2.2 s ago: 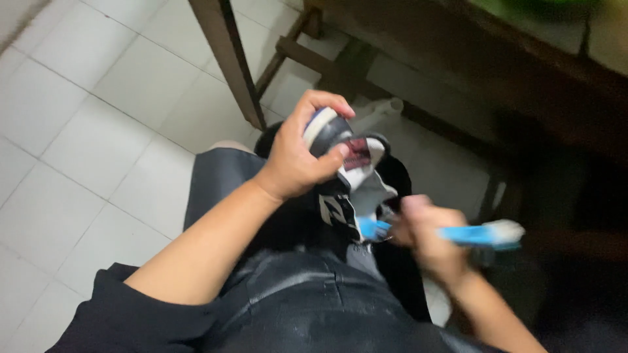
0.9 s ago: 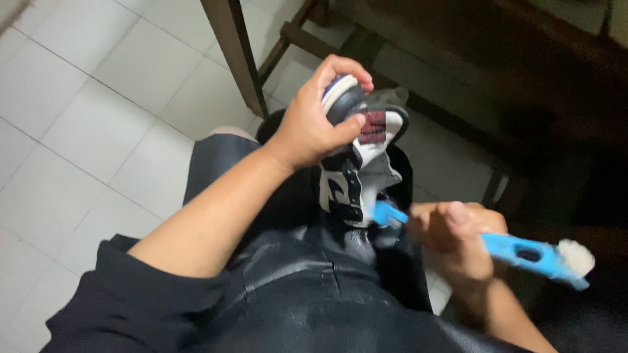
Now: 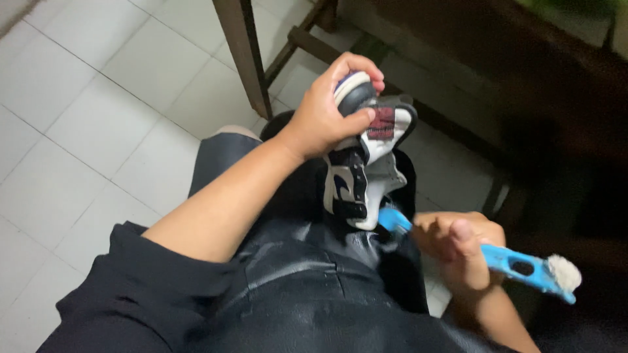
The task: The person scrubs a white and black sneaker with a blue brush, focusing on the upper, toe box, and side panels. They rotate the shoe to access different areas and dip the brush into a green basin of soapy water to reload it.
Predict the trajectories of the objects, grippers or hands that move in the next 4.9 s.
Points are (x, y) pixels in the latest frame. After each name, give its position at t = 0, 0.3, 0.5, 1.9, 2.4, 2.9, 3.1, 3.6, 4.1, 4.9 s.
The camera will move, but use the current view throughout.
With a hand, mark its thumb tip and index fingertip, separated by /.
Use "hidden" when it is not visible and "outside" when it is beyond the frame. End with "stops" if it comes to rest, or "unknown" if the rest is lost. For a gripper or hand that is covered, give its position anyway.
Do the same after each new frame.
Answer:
white and black sneaker: (365, 152) (365, 153) (364, 155) (361, 161) (355, 179) (312, 169) (324, 165) (352, 189) (382, 171) (417, 129)
blue long-handled brush: (479, 251) (464, 255) (458, 242) (438, 239) (515, 248) (424, 217) (415, 195) (424, 214) outside outside
left hand: (370, 114)/(377, 82) (375, 111)/(382, 80) (371, 108)/(379, 78) (358, 125)/(365, 91) (350, 149)/(356, 112) (278, 128)/(270, 94) (289, 142)/(268, 93) (329, 202)/(348, 148) (365, 163)/(356, 147) (398, 117)/(371, 99)
right hand: (439, 224)/(435, 256) (421, 226)/(423, 254) (415, 215)/(437, 243) (444, 204)/(432, 244) (489, 208)/(475, 254) (403, 211)/(417, 205) (388, 203)/(401, 192) (406, 205)/(417, 197) outside/(598, 342) outside

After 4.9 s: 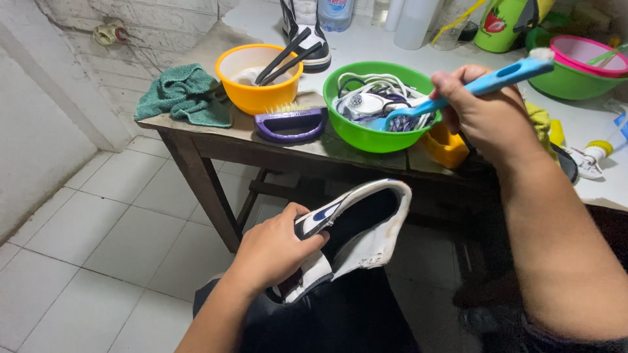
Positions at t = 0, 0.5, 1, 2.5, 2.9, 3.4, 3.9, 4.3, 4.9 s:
white and black sneaker: (339, 235) (334, 235) (341, 268) (342, 290) (344, 293) (345, 292) stops
blue long-handled brush: (466, 91) (468, 100) (494, 164) (399, 271) (399, 269) (423, 259) (407, 303) (432, 288) (412, 307)
left hand: (324, 233)/(309, 226) (320, 233)/(304, 229) (332, 264)/(307, 257) (330, 296)/(324, 267) (331, 298)/(325, 268) (337, 301)/(326, 268) (346, 314)/(330, 270) stops
right hand: (442, 72)/(438, 94) (447, 94)/(454, 105) (526, 154)/(529, 167) (431, 232)/(414, 267) (437, 231)/(429, 256) (458, 224)/(441, 257) (440, 262)/(435, 291) (478, 243)/(471, 269) (465, 256)/(453, 289)

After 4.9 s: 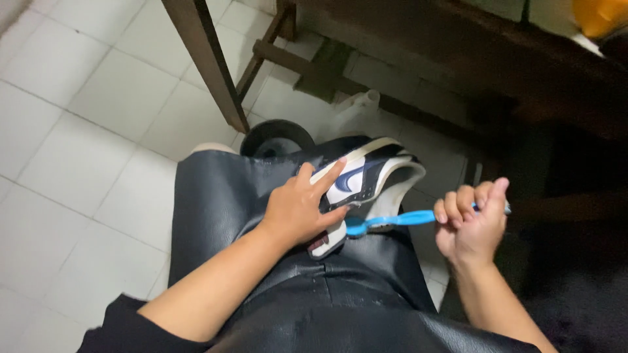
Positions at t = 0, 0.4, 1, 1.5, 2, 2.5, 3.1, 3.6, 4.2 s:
white and black sneaker: (359, 191) (358, 192) (358, 191) (354, 190) (351, 189) (351, 187) (355, 186) (348, 191) (348, 197)
blue long-handled brush: (428, 217) (466, 201) (497, 193) (447, 192) (395, 199) (467, 153) (460, 169) (396, 237) (398, 251)
left hand: (347, 210)/(343, 162) (346, 208)/(341, 161) (343, 205)/(338, 162) (342, 203)/(338, 161) (336, 196)/(333, 161) (336, 193)/(334, 157) (345, 196)/(337, 157) (346, 186)/(329, 159) (346, 191)/(326, 163)
right hand: (519, 174)/(486, 208) (543, 164)/(510, 194) (595, 170)/(561, 195) (532, 158)/(491, 185) (481, 146)/(442, 189) (566, 126)/(518, 150) (548, 143)/(501, 174) (372, 291)/(402, 277) (378, 274)/(405, 286)

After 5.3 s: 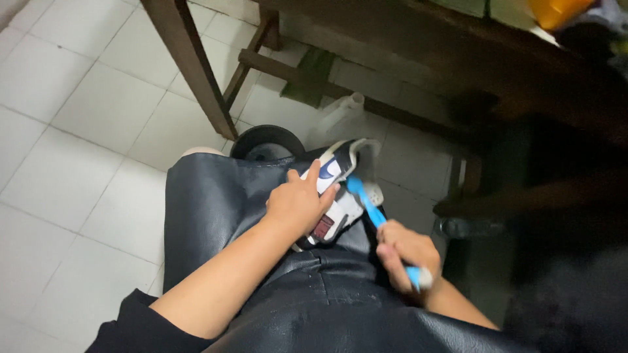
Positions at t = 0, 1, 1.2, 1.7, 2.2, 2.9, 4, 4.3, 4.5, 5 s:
blue long-handled brush: (386, 230) (388, 238) (437, 243) (375, 219) (429, 249) (389, 225) (413, 230) (426, 241) (422, 233) (413, 224)
right hand: (386, 254)/(399, 269) (387, 241)/(394, 255) (463, 241)/(446, 261) (388, 239)/(387, 243) (431, 240)/(418, 252) (400, 235)/(403, 259) (438, 244)/(430, 262) (445, 244)/(425, 254) (420, 214)/(415, 242) (428, 234)/(422, 248)

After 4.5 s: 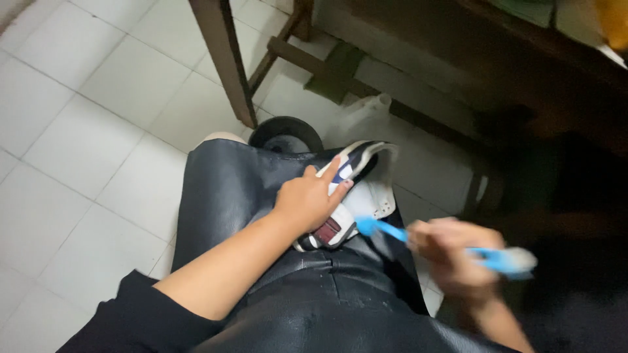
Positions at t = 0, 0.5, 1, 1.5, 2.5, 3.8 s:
blue long-handled brush: (440, 245) (432, 235) (418, 244) (479, 229) (449, 179) (424, 204)
right hand: (440, 226)/(431, 254) (448, 248)/(438, 261) (408, 237)/(419, 260) (474, 218)/(481, 245) (469, 156)/(453, 188) (467, 170)/(463, 196)

